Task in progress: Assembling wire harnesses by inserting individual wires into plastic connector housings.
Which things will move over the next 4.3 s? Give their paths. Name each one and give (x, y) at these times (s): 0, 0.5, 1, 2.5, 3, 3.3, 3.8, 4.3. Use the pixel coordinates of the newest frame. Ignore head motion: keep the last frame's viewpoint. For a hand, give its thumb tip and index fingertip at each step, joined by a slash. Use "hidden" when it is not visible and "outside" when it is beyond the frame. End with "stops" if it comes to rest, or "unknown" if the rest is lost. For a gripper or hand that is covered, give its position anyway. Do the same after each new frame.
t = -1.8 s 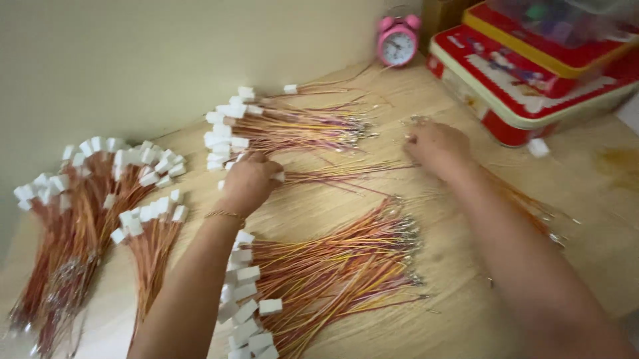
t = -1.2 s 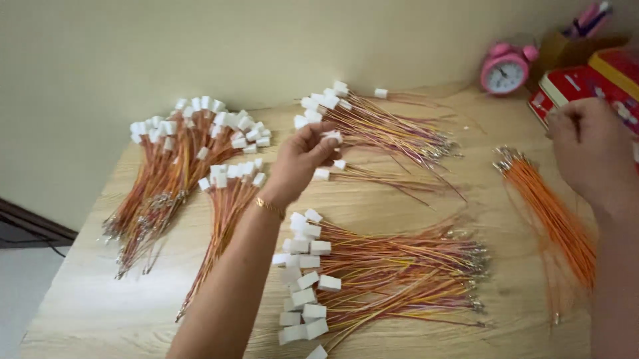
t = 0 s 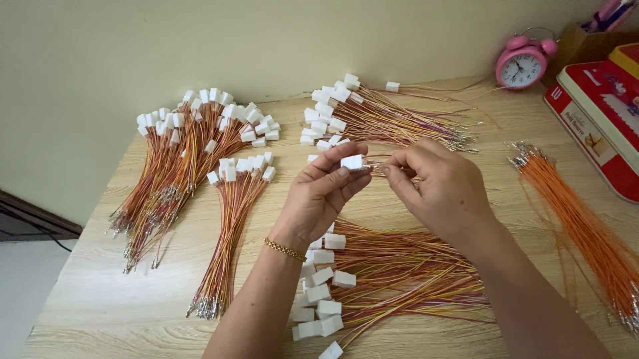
white connector with wires: (351, 163) (361, 167) (366, 172) (315, 218) hidden hidden hidden hidden
white connector with wires: hidden (358, 151) (358, 151) (358, 151) (363, 141) (384, 123) (353, 145) (347, 162)
single orange wire: hidden hidden hidden hidden hidden hidden (532, 177) (523, 195)
left hand: (344, 169)/(351, 142) (353, 174)/(361, 147) (357, 176)/(367, 154) (322, 202)/(322, 193) (340, 166)/(343, 156) (346, 132)/(345, 116) (322, 154)/(318, 133) (341, 165)/(346, 144)
right hand: (389, 166)/(392, 171) (393, 170)/(398, 177) (389, 176)/(396, 184) (466, 196)/(459, 195) (544, 179)/(547, 175) (519, 189)/(528, 191) (535, 177)/(541, 184) (534, 139)/(525, 121)

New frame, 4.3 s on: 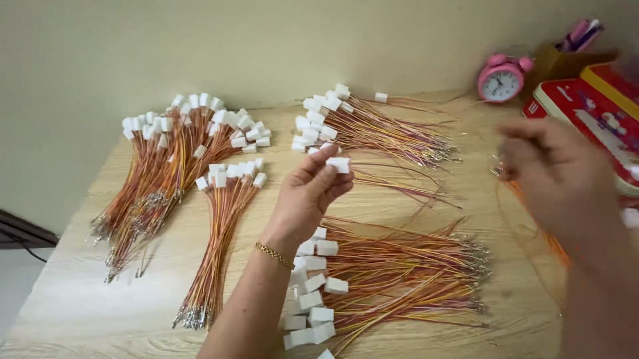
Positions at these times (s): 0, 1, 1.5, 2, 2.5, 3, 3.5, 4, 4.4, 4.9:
white connector with wires: (338, 165) (350, 171) (355, 176) (356, 179) (294, 161) (301, 224) hidden hidden hidden hidden
white connector with wires: hidden hidden hidden hidden hidden hidden hidden (306, 135) (318, 128) (301, 130)
single orange wire: (501, 199) (379, 177) (375, 181) (371, 184) hidden hidden hidden hidden hidden hidden
left hand: (331, 169)/(336, 149) (336, 170)/(349, 158) (344, 175)/(353, 164) (350, 177)/(356, 167) (291, 162)/(290, 146) (307, 195)/(305, 182) (316, 159)/(321, 148) (312, 160)/(305, 153) (329, 134)/(319, 125) (302, 134)/(302, 118)
right hand: (511, 148)/(503, 130) (382, 172)/(385, 177) (381, 175)/(385, 184) (376, 186)/(381, 188) (433, 175)/(426, 172) (466, 199)/(465, 198) (521, 194)/(527, 192) (515, 199)/(519, 198) (492, 194)/(503, 202) (527, 182)/(525, 186)

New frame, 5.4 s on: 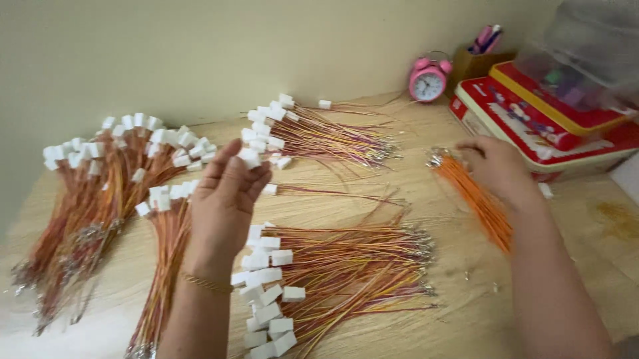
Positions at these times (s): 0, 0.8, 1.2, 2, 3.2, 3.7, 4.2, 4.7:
white connector with wires: (250, 157) (285, 170) (291, 176) (299, 180) (268, 185) (224, 178) (263, 229) (263, 229)
single orange wire: (457, 150) (332, 169) (319, 181) (321, 184) hidden hidden hidden hidden
left hand: (236, 161)/(239, 143) (272, 176)/(275, 159) (279, 181)/(282, 162) (287, 185)/(292, 166) (261, 191)/(263, 172) (220, 186)/(217, 167) (251, 196)/(251, 187) (246, 180)/(250, 171)
right hand: (469, 155)/(459, 150) (341, 174)/(338, 171) (327, 188)/(325, 185) (333, 181)/(332, 183) (355, 185)/(346, 178) (371, 186)/(373, 197) (430, 172)/(431, 172) (507, 155)/(501, 151)

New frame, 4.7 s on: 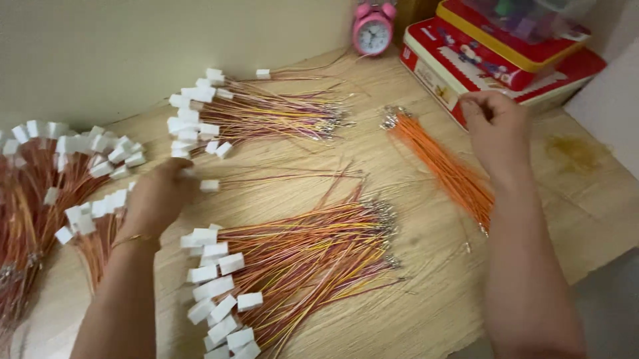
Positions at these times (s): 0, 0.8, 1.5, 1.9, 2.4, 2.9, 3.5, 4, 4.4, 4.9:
white connector with wires: (189, 174) (165, 162) (204, 173) (213, 173) (209, 182) (221, 183) (222, 183) (229, 185) (232, 188) (231, 190)
single orange wire: hidden (397, 130) (423, 95) (365, 121) (239, 178) (243, 178) (244, 182) (247, 185) (245, 190) (236, 194)
left hand: (186, 179)/(190, 166) (142, 168)/(153, 139) (196, 184)/(195, 162) (206, 183)/(206, 160) (185, 187)/(189, 164) (202, 190)/(213, 168) (206, 192)/(215, 167) (217, 196)/(220, 173) (219, 198)/(225, 176) (223, 194)/(228, 172)
right hand: (466, 106)/(459, 102) (398, 133)/(402, 141) (429, 99)/(439, 104) unknown

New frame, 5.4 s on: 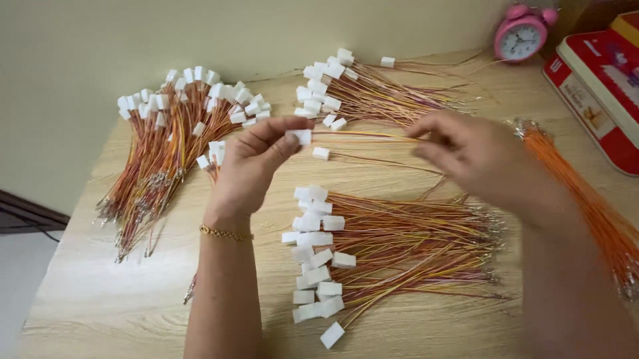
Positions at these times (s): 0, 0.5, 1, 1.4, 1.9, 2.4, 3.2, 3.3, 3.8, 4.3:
white connector with wires: (299, 137) (340, 172) stops
white connector with wires: (321, 154) (321, 154) (325, 152) (329, 140) (314, 114) (327, 116) (346, 130) (347, 130) (352, 134) (355, 136)
single orange wire: hidden hidden hidden (528, 141) (567, 117) (634, 97) (376, 135) (381, 133) (380, 137) (380, 139)
left hand: (295, 140)/(302, 123) (315, 165)/(321, 162) (328, 162)/(335, 147) (336, 147)/(334, 136) (304, 117)/(313, 95) (325, 125)/(324, 100) (334, 131)/(341, 113) (334, 130)/(340, 114) (337, 132)/(348, 118) (343, 136)/(352, 122)
right hand: (421, 149)/(411, 144) (587, 138)/(584, 135) (529, 152)/(536, 152) (525, 148)/(536, 151) (569, 119)/(567, 122) outside (381, 137)/(384, 141) (390, 136)/(393, 141) (395, 131)/(392, 141) (392, 135)/(392, 142)

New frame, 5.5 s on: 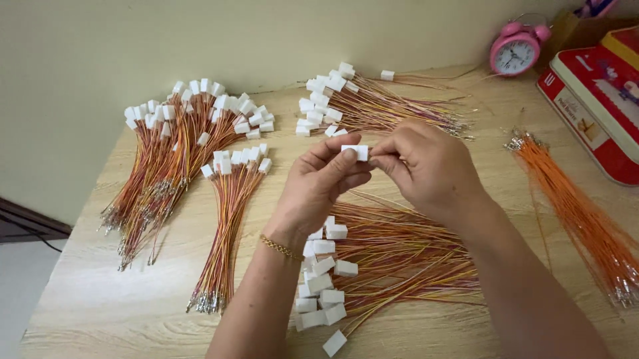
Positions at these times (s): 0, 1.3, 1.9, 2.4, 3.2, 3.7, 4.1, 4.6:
white connector with wires: (355, 153) (336, 184) stops
white connector with wires: hidden (312, 107) (332, 60) (312, 85) (317, 126) (391, 147) (429, 138) (454, 127)
single orange wire: hidden hidden (521, 164) (617, 138) (562, 156) (449, 144) (465, 137) (504, 123)
left hand: (348, 153)/(353, 138) (316, 127)/(323, 116) (332, 66)/(331, 49) (311, 100)/(308, 75) (317, 137)/(307, 120) (417, 149)/(414, 137) (433, 145)/(434, 141) (454, 125)/(463, 116)
right hand: (374, 156)/(380, 157) (582, 160)/(581, 157) (523, 168)/(525, 177) outside/(633, 116) (588, 119)/(584, 118) (455, 157)/(456, 154) (468, 148)/(474, 148) (508, 127)/(508, 129)

